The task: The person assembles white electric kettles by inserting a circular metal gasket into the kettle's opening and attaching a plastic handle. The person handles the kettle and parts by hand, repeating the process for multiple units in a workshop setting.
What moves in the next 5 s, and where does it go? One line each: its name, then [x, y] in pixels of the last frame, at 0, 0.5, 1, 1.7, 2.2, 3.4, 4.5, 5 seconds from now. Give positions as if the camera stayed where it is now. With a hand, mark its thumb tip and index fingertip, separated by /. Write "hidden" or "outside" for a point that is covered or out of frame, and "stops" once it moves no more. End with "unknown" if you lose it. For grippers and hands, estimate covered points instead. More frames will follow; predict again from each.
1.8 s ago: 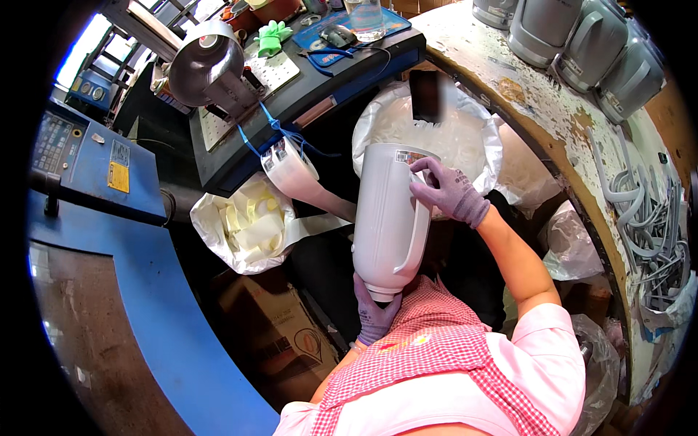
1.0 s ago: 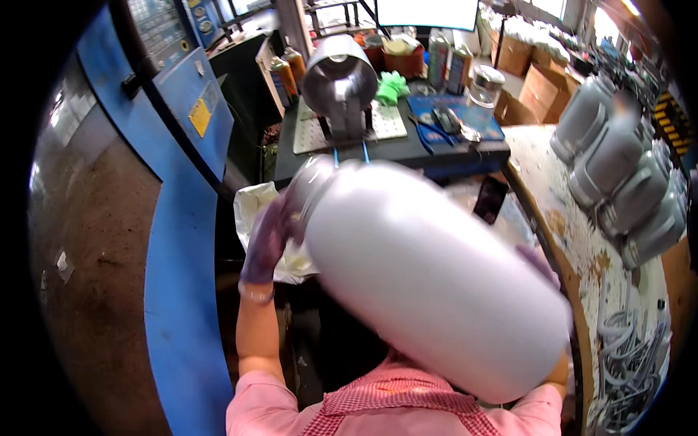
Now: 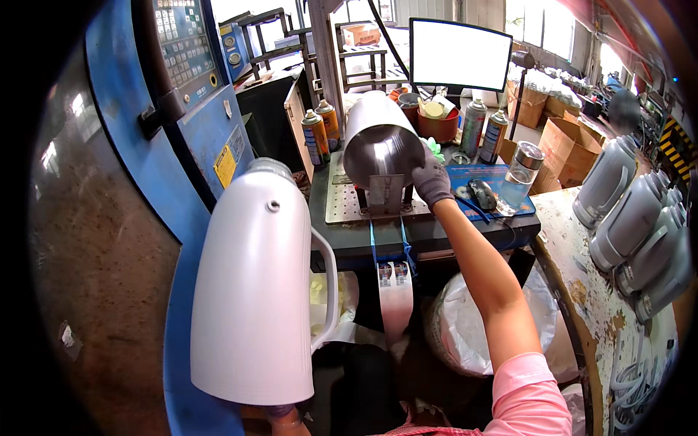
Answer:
white kettle body: [255, 286] [428, 362] [454, 426] [486, 430] outside outside [515, 418] [473, 416]
U-shaped plastic handle: hidden hidden [621, 369] [452, 427] [455, 381] [484, 362] [502, 392] [366, 412]
left hand: [320, 368]/[306, 348] [323, 366]/[321, 301] [381, 396]/[402, 336] [445, 429]/[440, 388] outside/[356, 401] [442, 425]/[451, 398] outside/[467, 408] [427, 397]/[422, 359]
right hand: [412, 164]/[421, 143] [455, 380]/[439, 321] [616, 377]/[624, 366] outside/[507, 419] [493, 422]/[495, 414] [509, 399]/[501, 373] outside/[511, 416] outside

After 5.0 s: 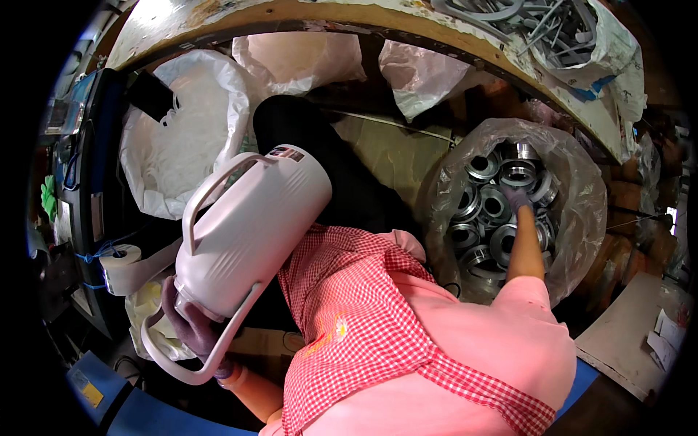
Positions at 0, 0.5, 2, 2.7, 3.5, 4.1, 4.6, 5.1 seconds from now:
white kettle body: [251, 231] [216, 240] [142, 247] [187, 310] outside stops
white kettle body: hidden hidden hidden hidden hidden hidden [330, 362] [218, 365]
U-shaped plastic handle: [191, 373] [170, 372] [113, 377] [86, 372] hidden hidden hidden hidden
round metal-rimmed kettle base: [518, 177] [484, 199] [214, 115] outside outside hidden hidden hidden
left hand: [188, 302]/[164, 281] [178, 332]/[143, 316] [137, 357]/[115, 349] [141, 409]/[97, 373] [188, 369]/[179, 361] [343, 369]/[339, 341] [340, 359]/[338, 348] [246, 411]/[239, 401]
right hand: [500, 183]/[511, 185] [496, 198]/[500, 185] [313, 216]/[236, 111] [254, 294]/[216, 268] outside [243, 119]/[233, 105] [223, 167]/[208, 166] [213, 298]/[165, 298]

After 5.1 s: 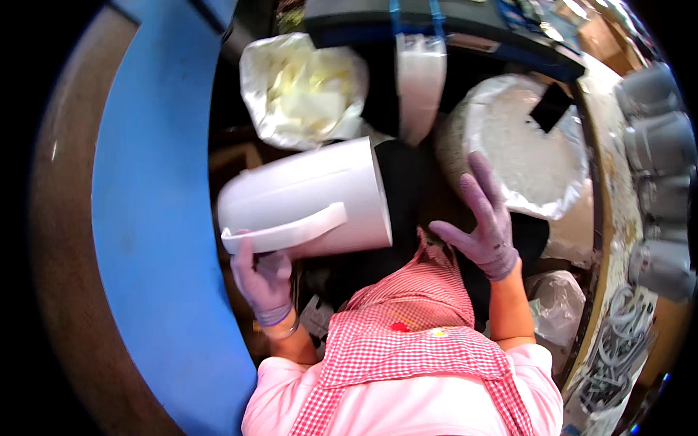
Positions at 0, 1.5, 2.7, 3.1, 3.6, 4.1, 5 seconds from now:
white kettle body: [305, 202] [498, 278] [464, 205] [512, 208] [522, 234] stops
white ring gasket: hidden hidden hidden [533, 212] [544, 230] [555, 253] [527, 237]
left hand: [241, 246]/[253, 234] [512, 281]/[544, 221] [459, 230]/[460, 160] [517, 235]/[534, 178] [523, 261]/[546, 211] [522, 265]/[545, 207] [525, 260]/[549, 207]
right hand: [439, 224]/[457, 175] [523, 264]/[526, 261] [514, 136]/[513, 135] [536, 243]/[537, 220] [523, 256]/[517, 244] [546, 298]/[559, 281] [527, 253]/[522, 233]

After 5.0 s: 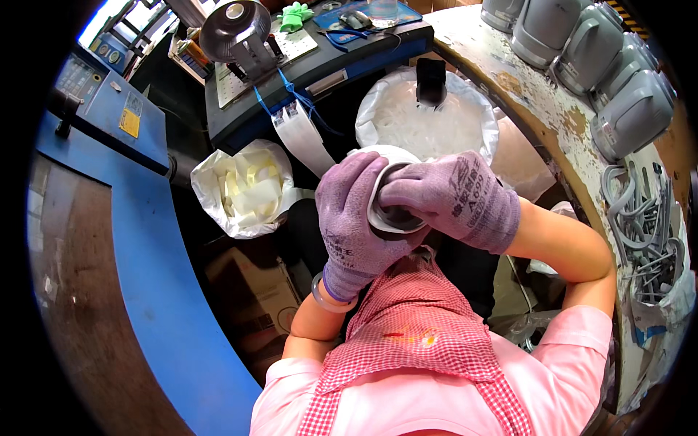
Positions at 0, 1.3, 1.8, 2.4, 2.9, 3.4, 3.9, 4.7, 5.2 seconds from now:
white kettle body: [390, 194] [387, 193] [395, 158] [396, 190] [396, 188] [390, 188] [386, 192] [390, 190] [375, 180]
small printed sticker: hidden hidden hidden [315, 134] [357, 126] [400, 122] [398, 124] [406, 134] [405, 109]
left hand: [422, 215]/[386, 162] [420, 208]/[388, 159] [387, 254]/[328, 210] [399, 260]/[357, 228] [397, 260]/[357, 228] [392, 261]/[346, 232] [392, 261]/[346, 231] [391, 261]/[347, 230] [333, 256]/[297, 217]
right hand: [403, 207]/[383, 196] [424, 163]/[421, 153] [468, 88]/[456, 93] [335, 165]/[327, 156] [319, 158]/[317, 157] [423, 119]/[423, 124] [419, 122]/[420, 128] [426, 120]/[426, 106] [434, 102]/[423, 77]

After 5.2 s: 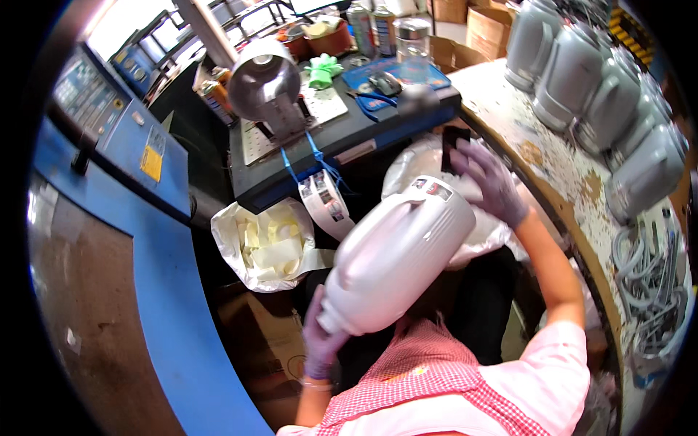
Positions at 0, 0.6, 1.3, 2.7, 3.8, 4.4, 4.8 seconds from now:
white kettle body: [264, 81] [258, 78] [200, 249] [438, 326] [411, 344] [420, 343] [422, 332]
white kettle body: [398, 256] [375, 25] [269, 78] stops
U-shaped plastic handle: hidden hidden hidden [623, 235] [380, 343] [403, 234] [411, 232]
left hand: [355, 329]/[321, 288] [235, 102]/[230, 97] [276, 313]/[269, 296] [445, 343]/[453, 311] [394, 354]/[360, 310] [407, 390]/[375, 361] [412, 382]/[380, 366]
right hand: [460, 184]/[452, 160] [450, 66]/[441, 68] [302, 73]/[313, 44] [641, 240]/[640, 230] [446, 341]/[449, 324] [433, 282]/[422, 268] [439, 278]/[430, 268]

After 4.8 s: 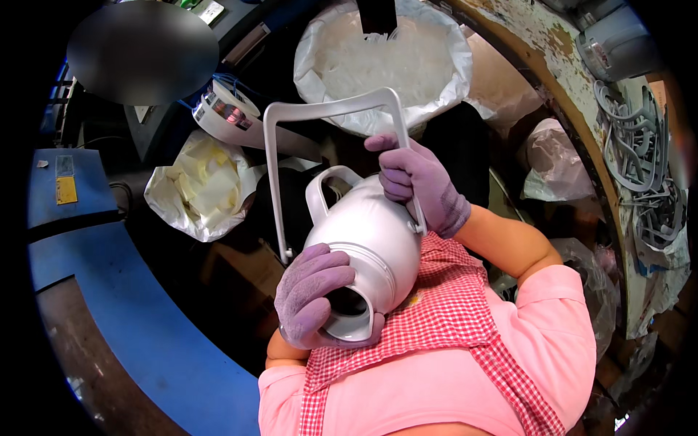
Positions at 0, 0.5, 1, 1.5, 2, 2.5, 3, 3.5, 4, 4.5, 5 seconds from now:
white kettle body: [365, 249] [365, 250] [411, 260] [431, 183] [399, 190] [375, 161] [357, 145] [356, 175] [315, 169] [328, 205] [385, 158]
U-shaped plastic handle: [330, 107] [295, 130] [376, 123] [279, 237] [274, 297] [252, 265] [253, 217] [225, 278] [143, 293] [110, 270] [196, 178]
round metal-rimmed kettle base: [591, 58] hidden hidden hidden [508, 339] [500, 342] [456, 253] [485, 125] [480, 125] [441, 164] hidden
left hand: [385, 306]/[328, 305] [397, 323]/[378, 319] [371, 248]/[388, 213] [386, 236]/[347, 166] [300, 210]/[284, 169] [277, 197]/[239, 149] [258, 191]/[240, 170] [267, 219]/[247, 194] [169, 262]/[157, 192] [242, 306]/[163, 261] [177, 117]/[238, 85]
right hand: [385, 156]/[370, 146] [376, 175]/[355, 172] [482, 145]/[433, 168] [385, 314]/[364, 289] [519, 326]/[526, 340] [507, 333]/[524, 326] [499, 291]/[486, 245] [474, 225]/[529, 141] [534, 121]/[473, 108] [431, 125]/[424, 150] [496, 198]/[480, 186]

